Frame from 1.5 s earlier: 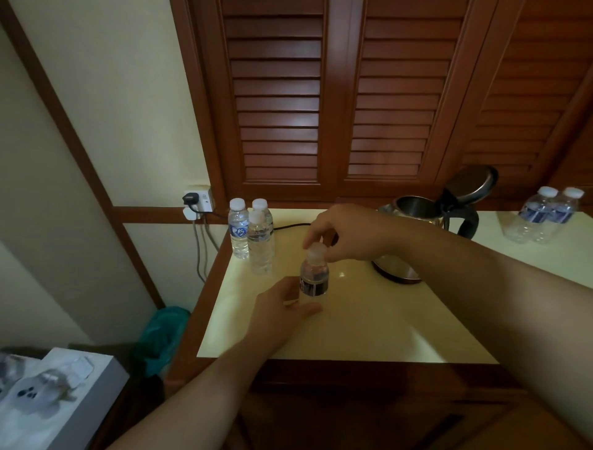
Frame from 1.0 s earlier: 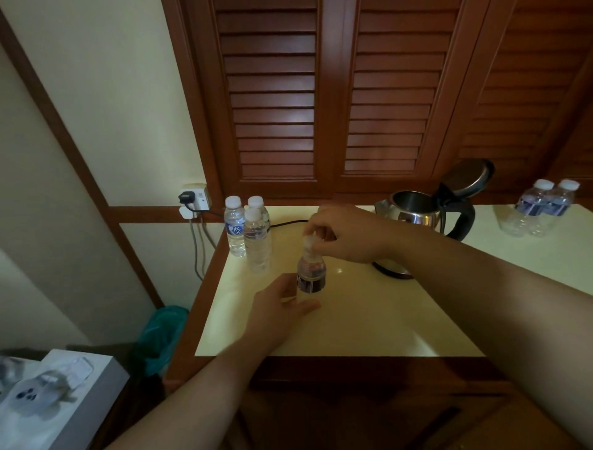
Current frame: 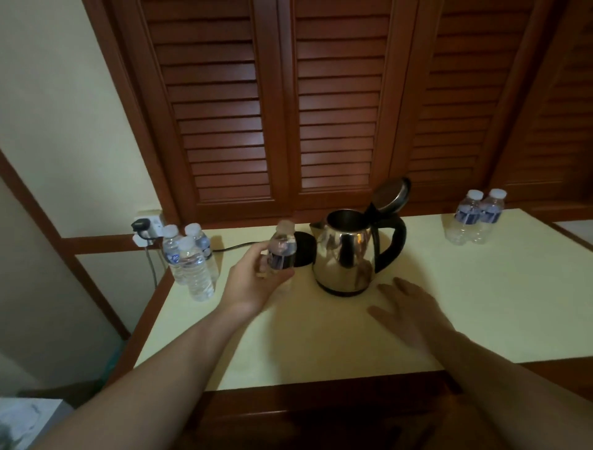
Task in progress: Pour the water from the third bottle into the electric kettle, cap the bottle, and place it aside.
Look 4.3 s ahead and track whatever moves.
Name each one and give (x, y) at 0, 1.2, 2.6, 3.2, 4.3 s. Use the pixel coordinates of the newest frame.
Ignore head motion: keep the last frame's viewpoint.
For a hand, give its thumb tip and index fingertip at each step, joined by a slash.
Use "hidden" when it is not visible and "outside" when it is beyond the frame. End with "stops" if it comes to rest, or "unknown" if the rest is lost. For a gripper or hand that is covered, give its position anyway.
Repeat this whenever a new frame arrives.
clear water bottle with dark blue label: (282, 257) (302, 214) (304, 211) (306, 210) (311, 204)
left hand: (291, 274)/(281, 248) (304, 231)/(306, 199) (304, 223)/(317, 198) (305, 222)/(312, 193) (311, 213)/(321, 186)

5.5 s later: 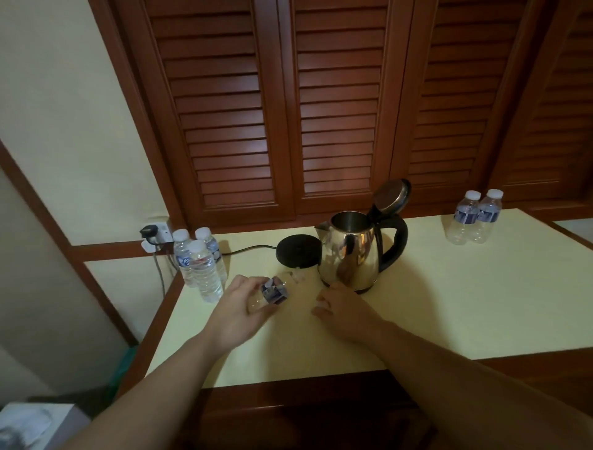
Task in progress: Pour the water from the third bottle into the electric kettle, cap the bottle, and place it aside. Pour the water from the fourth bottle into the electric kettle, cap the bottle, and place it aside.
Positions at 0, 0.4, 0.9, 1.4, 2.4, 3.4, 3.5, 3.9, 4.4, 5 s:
clear water bottle with dark blue label: (271, 292) (275, 297) (296, 300) (366, 295) (499, 249) (507, 230) stops
white bottle cap: (322, 303) (309, 281) (328, 289) (396, 280) (501, 223) (517, 205) stops
left hand: (276, 305)/(272, 280) (279, 311)/(276, 283) (298, 313)/(300, 286) (367, 307)/(365, 278) (495, 266)/(481, 248) (474, 276)/(451, 257) (474, 276)/(452, 257) (454, 291)/(442, 275) (360, 325)/(354, 311) (225, 301)/(205, 292)
right hand: (312, 307)/(317, 301) (307, 282)/(306, 272) (329, 290)/(326, 282) (392, 282)/(394, 284) (492, 275)/(493, 258) (496, 248)/(500, 244) (493, 249)/(499, 244) (483, 269)/(492, 265) (367, 311)/(367, 313) (277, 318)/(283, 292)

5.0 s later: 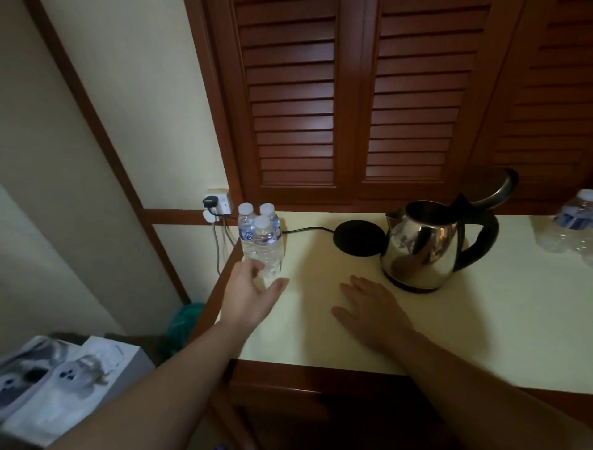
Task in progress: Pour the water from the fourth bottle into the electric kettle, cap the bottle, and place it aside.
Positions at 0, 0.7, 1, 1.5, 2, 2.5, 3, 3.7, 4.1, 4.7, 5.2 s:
clear unlabeled water bottle: (267, 248) (313, 268) (329, 276) (330, 278) (332, 278) (332, 276) (354, 249) (382, 209) (382, 206) (379, 198) (381, 196)
white bottle cap: (262, 222) (312, 242) (329, 247) (330, 249) (332, 248) (366, 261) hidden hidden (403, 302) stops
left hand: (286, 280)/(266, 268) (322, 283)/(307, 267) (338, 296)/(326, 279) (339, 295)/(327, 278) (338, 298)/(327, 280) (342, 296)/(325, 263) (366, 264)/(353, 242) (394, 225)/(393, 192) (393, 222)/(393, 190) (390, 214)/(395, 184) (387, 209)/(396, 181)
right hand: (336, 305)/(341, 279) (334, 246)/(340, 238) (316, 246)/(348, 253) (322, 251)/(332, 250) (326, 247)/(320, 240) (361, 260)/(361, 252) (428, 307)/(438, 293) (447, 305)/(459, 277) stops

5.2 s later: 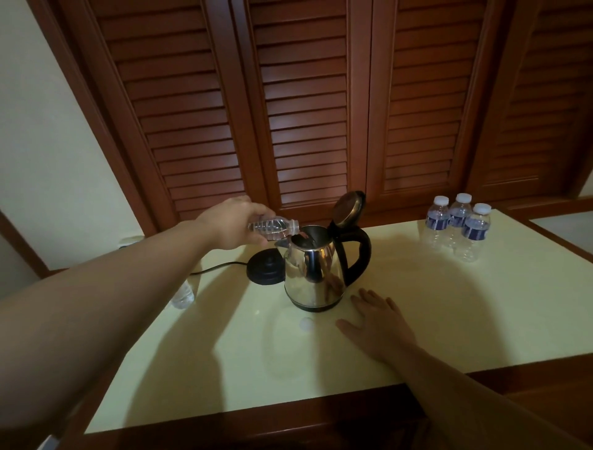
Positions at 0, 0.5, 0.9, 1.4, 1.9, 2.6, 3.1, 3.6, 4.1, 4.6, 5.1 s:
clear unlabeled water bottle: (267, 228) (275, 226) (279, 226) (283, 224) (252, 246) (243, 316) (261, 314) (323, 307) (414, 279) (443, 249) (448, 237)
white bottle cap: (306, 324) (306, 324) (306, 324) (306, 324) (299, 317) (288, 305) (287, 309) (355, 294) (436, 261) (447, 223) (454, 211)
left hand: (267, 241)/(274, 213) (273, 239)/(286, 214) (276, 238)/(292, 209) (279, 235)/(299, 209) (260, 255)/(251, 233) (239, 334)/(244, 302) (259, 332)/(267, 297) (334, 321)/(338, 292) (427, 291)/(417, 267) (458, 251)/(440, 234) (464, 241)/(442, 230)
right hand: (340, 318)/(351, 291) (341, 317)/(352, 291) (341, 317)/(352, 290) (342, 317)/(352, 291) (339, 319)/(348, 304) (282, 305)/(287, 309) (285, 310)/(281, 295) (358, 291)/(356, 292) (448, 269)/(469, 289) (479, 286)/(477, 268) (478, 285)/(477, 266)

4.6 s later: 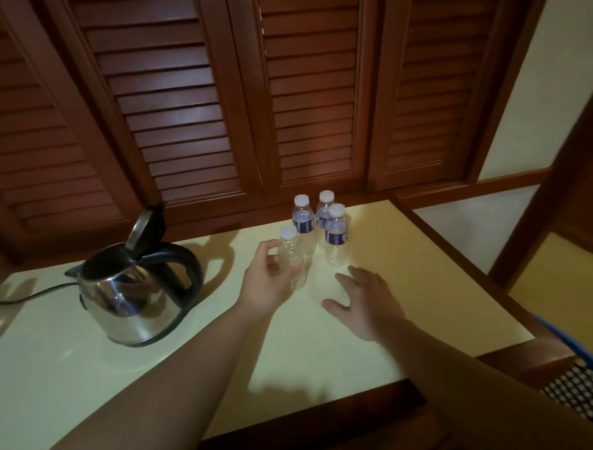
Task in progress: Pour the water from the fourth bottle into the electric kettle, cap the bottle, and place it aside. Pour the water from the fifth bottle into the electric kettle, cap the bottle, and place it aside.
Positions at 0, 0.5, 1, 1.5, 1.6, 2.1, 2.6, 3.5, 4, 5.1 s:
clear unlabeled water bottle: (291, 260) (306, 243) stops
clear water bottle with blue logo label: outside outside outside outside outside outside outside (31, 374) (22, 375) (14, 343)
white bottle cap: (288, 232) (304, 215) stops
left hand: (300, 263)/(284, 244) (316, 249)/(297, 235) (251, 330)/(250, 313) (47, 423)/(62, 392) (1, 434)/(18, 399) outside outside (27, 403)/(17, 364) (17, 402)/(12, 361) (19, 365)/(8, 336)
right hand: (326, 300)/(339, 274) (326, 299)/(338, 273) (298, 317)/(303, 305) (73, 418)/(86, 386) (33, 423)/(50, 382) (9, 399)/(44, 354) (5, 401)/(38, 355) outside outside (93, 400)/(118, 371)

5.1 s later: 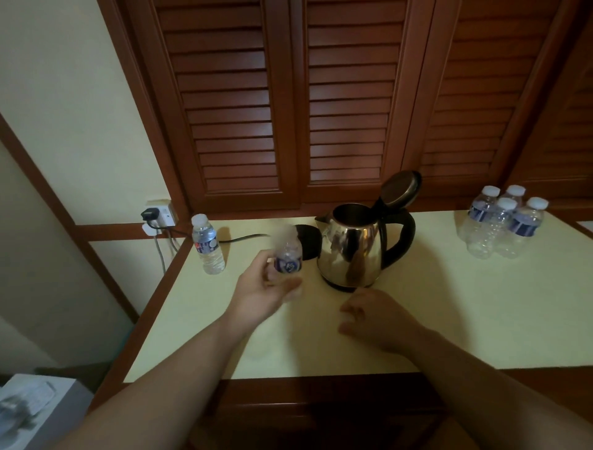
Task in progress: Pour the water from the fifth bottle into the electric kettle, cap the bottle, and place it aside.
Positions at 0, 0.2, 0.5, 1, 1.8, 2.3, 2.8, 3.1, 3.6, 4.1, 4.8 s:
clear water bottle with blue logo label: (288, 264) (295, 229) (306, 215) (312, 208) (311, 203) (315, 201) (321, 197) (324, 193) (317, 204) (300, 244) (284, 290)
white bottle cap: hidden hidden hidden (344, 319) (344, 319) (344, 319) (344, 319) (344, 319) (344, 319) (340, 303) (335, 278)
left hand: (300, 281)/(289, 258) (304, 246)/(295, 224) (308, 233)/(311, 206) (309, 224)/(317, 194) (309, 215)/(316, 187) (313, 212)/(318, 185) (319, 208)/(319, 179) (323, 204)/(319, 169) (316, 218)/(308, 189) (316, 262)/(298, 249) (289, 306)/(284, 282)
right hand: (337, 323)/(340, 306) (368, 298)/(373, 289) (377, 301)/(382, 278) (379, 300)/(383, 277) (381, 300)/(384, 277) (381, 301)/(384, 278) (381, 301)/(384, 278) (381, 301)/(384, 278) (381, 301)/(384, 279) (379, 302)/(383, 281) (332, 282)/(335, 275)

